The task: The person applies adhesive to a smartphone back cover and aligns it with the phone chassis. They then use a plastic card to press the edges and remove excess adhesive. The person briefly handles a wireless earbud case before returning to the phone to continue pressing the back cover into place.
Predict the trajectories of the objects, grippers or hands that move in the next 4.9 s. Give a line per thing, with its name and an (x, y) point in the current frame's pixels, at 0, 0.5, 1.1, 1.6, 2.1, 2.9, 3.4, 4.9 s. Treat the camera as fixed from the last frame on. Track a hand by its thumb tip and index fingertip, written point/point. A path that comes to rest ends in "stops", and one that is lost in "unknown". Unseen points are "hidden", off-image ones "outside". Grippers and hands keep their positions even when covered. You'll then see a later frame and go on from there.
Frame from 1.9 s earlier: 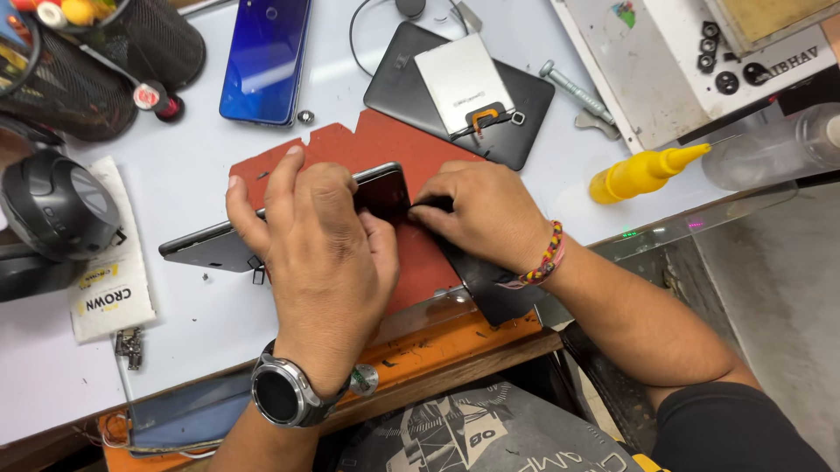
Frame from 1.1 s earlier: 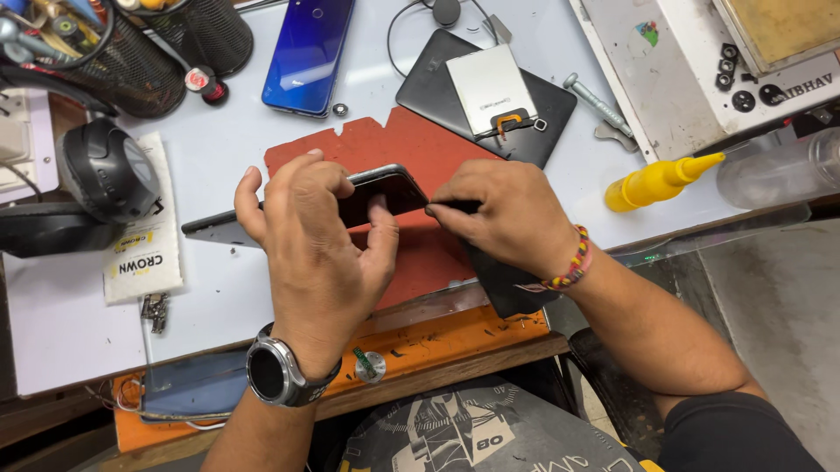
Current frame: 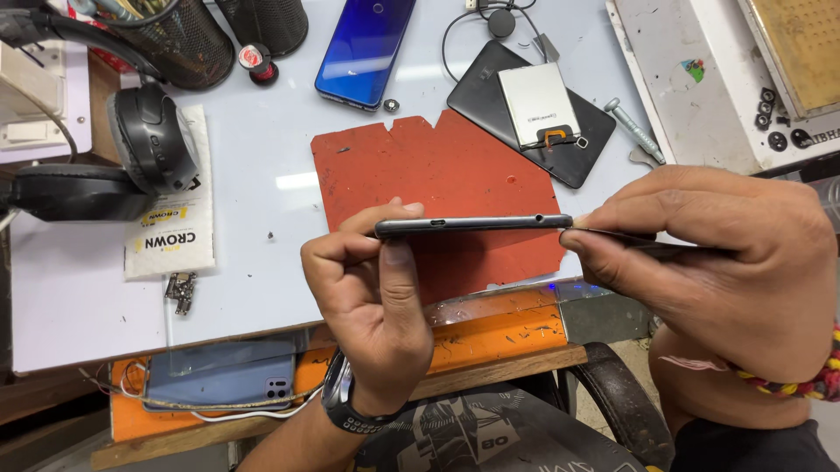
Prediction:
black tablet with exposed circuit board: (472, 227) (482, 224) (468, 238) (472, 239) (479, 240) (480, 244) (462, 248) (449, 219)
black and gold plastic card: (650, 245) (635, 251) (626, 255) (630, 260) (631, 263) (624, 268) (604, 264) (570, 293)
left hand: (398, 246)/(379, 250) (512, 260)/(516, 236) (512, 282)/(514, 254) (523, 290)/(524, 265) (531, 289)/(534, 267) (515, 291)/(521, 269) (441, 278)/(375, 242) (428, 239)/(439, 216)
right hand: (582, 241)/(590, 216) (583, 245)/(594, 217) (557, 256)/(577, 234) (558, 257)/(579, 232) (566, 257)/(583, 234) (572, 256)/(586, 237) (568, 257)/(579, 233) (532, 235)/(532, 226)

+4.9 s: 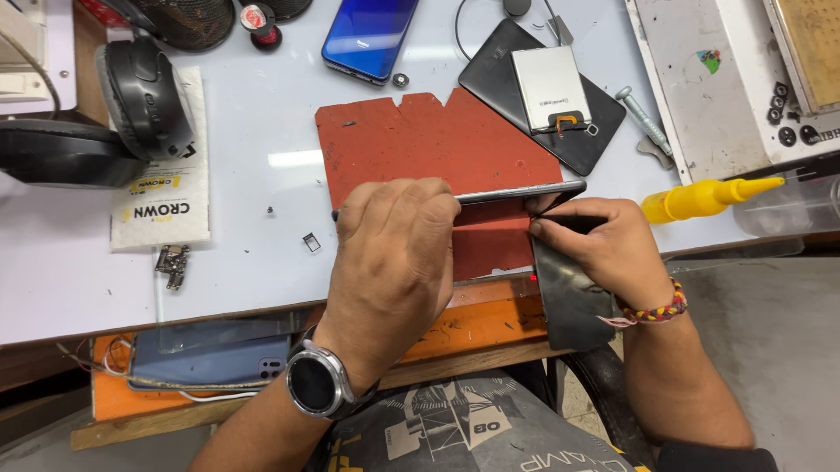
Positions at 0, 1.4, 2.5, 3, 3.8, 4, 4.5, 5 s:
black tablet with exposed circuit board: (462, 206) (465, 212) (464, 203) (464, 221) (485, 225) stops
black and gold plastic card: (572, 288) (603, 159) (613, 94) stops
left hand: (438, 226)/(453, 201) (469, 229)/(460, 211) (468, 225)/(455, 201) (477, 243)/(463, 225) (475, 246)/(466, 211) (472, 246)/(466, 217) (471, 234)/(463, 209) (477, 244)/(465, 221)
right hand: (537, 228)/(537, 219) (595, 101)/(634, 54) (554, 204)/(587, 227) (551, 228)/(588, 233) (550, 235)/(587, 233) (557, 228)/(586, 226) (530, 243)/(528, 219) (582, 136)/(600, 105)

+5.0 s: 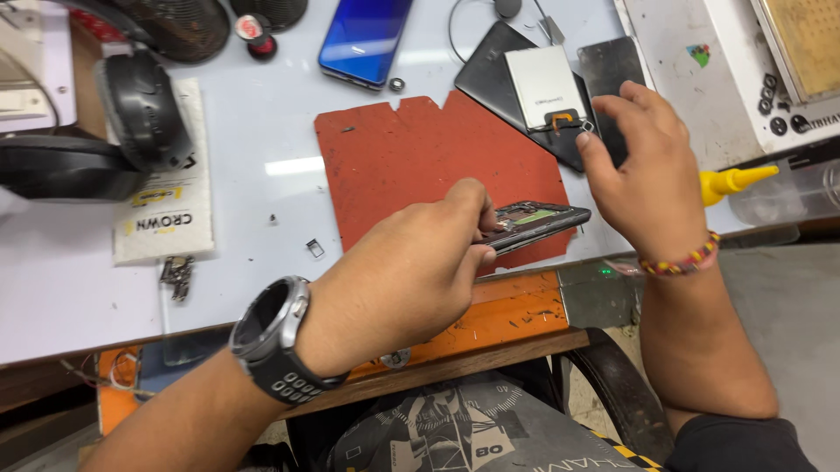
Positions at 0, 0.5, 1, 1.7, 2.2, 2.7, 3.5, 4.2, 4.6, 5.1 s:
black tablet with exposed circuit board: (505, 228) (508, 228) (511, 225) (517, 213) (515, 206) (487, 166) (438, 213) (373, 229) (321, 216) (325, 222)
black and gold plastic card: (612, 79) (587, 87) (638, 106) (645, 185) (733, 192) (540, 98) stops
left hand: (494, 253)/(480, 230) (492, 242)/(481, 219) (491, 236)/(482, 215) (497, 221)/(481, 204) (495, 216)/(481, 196) (470, 185)/(459, 165) (451, 232)/(431, 188) (395, 265)/(364, 199) (373, 277)/(358, 231) (362, 266)/(369, 242)
right hand: (589, 140)/(605, 109) (583, 126)/(607, 112) (690, 121)/(686, 114) (712, 281)/(664, 200) (662, 218)/(656, 199) (601, 158)/(708, 59) (468, 321)/(447, 197) outside outside outside

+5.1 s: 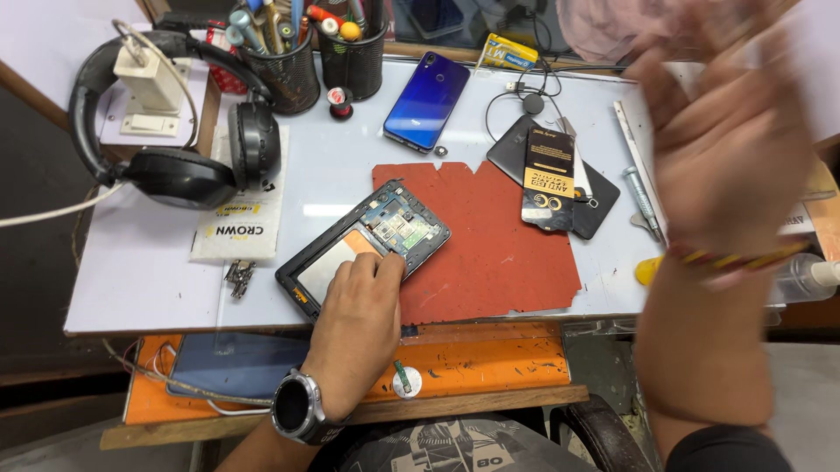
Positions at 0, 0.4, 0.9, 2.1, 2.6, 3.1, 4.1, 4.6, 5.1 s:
black tablet with exposed circuit board: (364, 252) (422, 218) (464, 270) (446, 269) (441, 263) (450, 270) (494, 276) (496, 272) (505, 271)
left hand: (388, 295)/(398, 274) (434, 294)/(418, 273) (478, 337)/(456, 292) (470, 355)/(462, 302) (420, 297)/(443, 255) (414, 268)/(434, 265) (433, 277)/(480, 264) (438, 275)/(479, 258) (459, 280)/(500, 264)
right hand: (744, 85)/(720, 21) (457, 348)/(462, 264) (484, 390)/(464, 265) (637, 333)/(584, 205) (745, 244)/(677, 227) (503, 343)/(513, 312) (555, 298)/(606, 316) (558, 283)/(600, 290) (544, 288)/(588, 307)

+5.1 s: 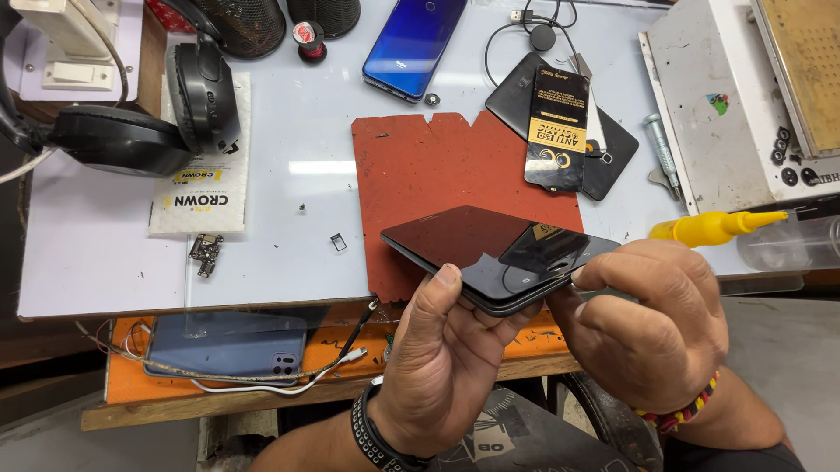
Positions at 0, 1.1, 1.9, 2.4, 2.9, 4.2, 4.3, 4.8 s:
black tablet with exposed circuit board: (496, 254) (522, 229) (569, 180) (577, 169) (579, 187) (499, 249) (508, 256) (517, 266)
black and gold plastic card: (556, 128) (556, 128) (556, 128) (556, 128) (556, 128) (559, 134) (559, 134) (570, 139)
left hand: (441, 265)/(492, 244) (517, 273)/(532, 231) (551, 154)/(546, 122) (591, 158)/(548, 131) (559, 189)/(555, 147) (462, 251)/(477, 225) (477, 261)/(490, 233) (483, 263)/(501, 242)
right hand: (543, 272)/(595, 304) (590, 233)/(634, 228) (583, 158)/(618, 136) (580, 162)/(651, 129) (578, 194)/(660, 198) (543, 181)/(592, 146) (539, 182)/(590, 142) (700, 209)/(747, 168)

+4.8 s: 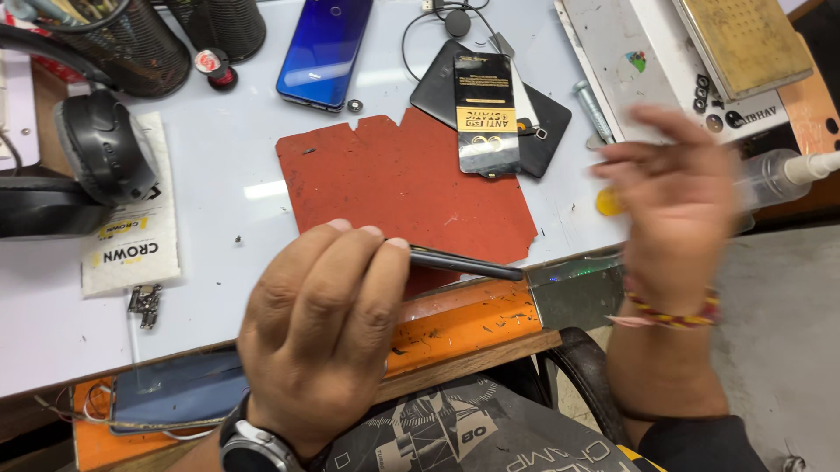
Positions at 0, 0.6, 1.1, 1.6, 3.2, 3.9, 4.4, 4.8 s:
black tablet with exposed circuit board: (423, 258) (393, 278) (408, 281) (414, 282) (160, 301) (143, 255) (172, 270) (193, 268)
black wireless earbud case: hidden hidden hidden (831, 181) (454, 331) (534, 245) (515, 221) (510, 230)
left hand: (392, 261)/(397, 239) (342, 284)/(361, 278) (357, 294)/(371, 285) (359, 293)/(373, 283) (107, 304)/(102, 287) (78, 322)/(91, 304) (93, 320)/(54, 315) (144, 317)/(87, 310)
right hand: (615, 164)/(652, 115) outside outside (835, 202)/(839, 186) (453, 351)/(439, 307) (565, 214)/(515, 226) (558, 191)/(519, 195) (557, 192)/(501, 203)

